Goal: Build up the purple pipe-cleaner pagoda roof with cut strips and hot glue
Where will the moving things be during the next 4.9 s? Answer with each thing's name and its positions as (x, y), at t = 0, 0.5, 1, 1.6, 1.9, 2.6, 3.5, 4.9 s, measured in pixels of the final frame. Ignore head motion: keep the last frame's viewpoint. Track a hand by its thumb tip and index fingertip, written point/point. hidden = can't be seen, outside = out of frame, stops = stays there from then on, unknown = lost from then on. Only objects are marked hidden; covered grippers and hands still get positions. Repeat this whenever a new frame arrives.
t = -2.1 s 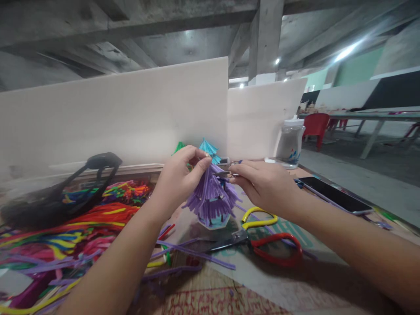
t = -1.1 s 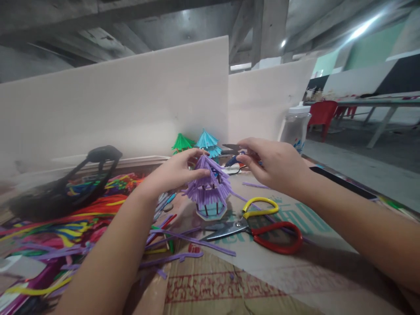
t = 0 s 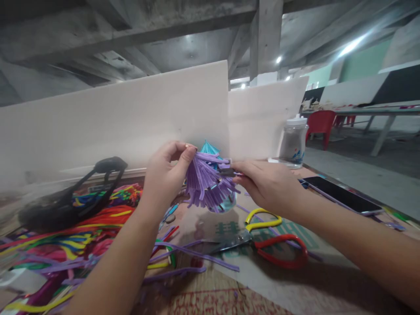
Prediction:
purple pipe-cleaner pagoda: (210, 182) (211, 184) (212, 186) (211, 186) (210, 184) (212, 184) (212, 187) (213, 190)
left hand: (196, 149)/(194, 156) (197, 150)/(196, 157) (198, 150)/(197, 158) (198, 151)/(197, 158) (198, 151)/(197, 157) (199, 152)/(198, 159) (201, 152)/(199, 159) (204, 154)/(202, 161)

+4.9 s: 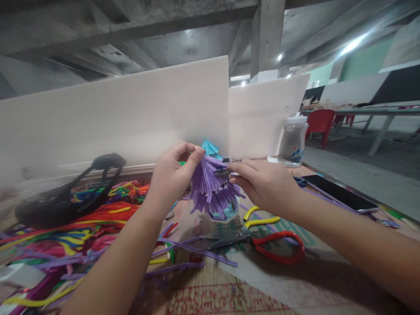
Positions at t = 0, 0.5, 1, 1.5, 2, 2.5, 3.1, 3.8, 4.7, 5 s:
left hand: (204, 150)/(202, 157) (204, 151)/(202, 158) (204, 151)/(202, 157) (205, 151)/(203, 158) (210, 155)/(207, 162) stops

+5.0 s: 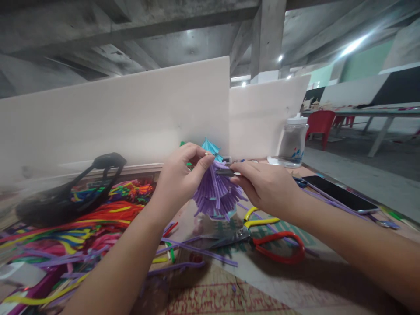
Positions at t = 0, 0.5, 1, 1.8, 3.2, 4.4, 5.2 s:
purple pipe-cleaner pagoda: (217, 192) (217, 193) (205, 192) hidden (214, 185) (215, 184) (211, 183)
small metal thread snips: (229, 172) (230, 170) (239, 158) (248, 189) hidden hidden hidden
left hand: (212, 156)/(210, 163) (210, 156)/(208, 163) (201, 159)/(202, 158) unknown
right hand: (234, 178)/(232, 174) (235, 175)/(232, 171) (241, 164)/(240, 160) (247, 191)/(245, 186) (232, 198)/(228, 190) (230, 211)/(230, 210) (235, 196)/(236, 199)

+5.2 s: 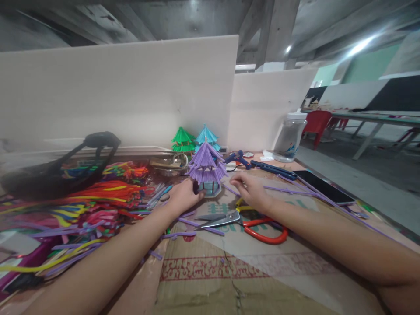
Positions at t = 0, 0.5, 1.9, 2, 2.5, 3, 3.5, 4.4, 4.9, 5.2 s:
purple pipe-cleaner pagoda: (207, 170) (207, 170) (213, 177) (213, 177) (216, 175) stops
small metal thread snips: hidden hidden (246, 167) (254, 157) (241, 159) (240, 161) (240, 162) (239, 162) (237, 166) (239, 162)
right hand: (231, 182)/(230, 186) (231, 177)/(229, 177) (245, 168)/(245, 173) (252, 155)/(248, 160) (246, 164)/(238, 158) (241, 165)/(240, 160) stops

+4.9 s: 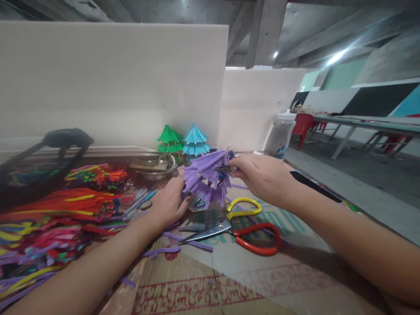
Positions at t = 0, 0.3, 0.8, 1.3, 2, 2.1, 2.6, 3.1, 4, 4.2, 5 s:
small metal thread snips: (228, 169) (230, 165) (232, 163) (233, 162) (233, 162) (233, 162) (236, 159) stops
right hand: (232, 172)/(229, 167) (234, 170)/(231, 166) (238, 165)/(233, 161) (238, 164)/(236, 162) (237, 164)/(236, 160) (238, 164)/(236, 161) (240, 162)/(239, 159) stops

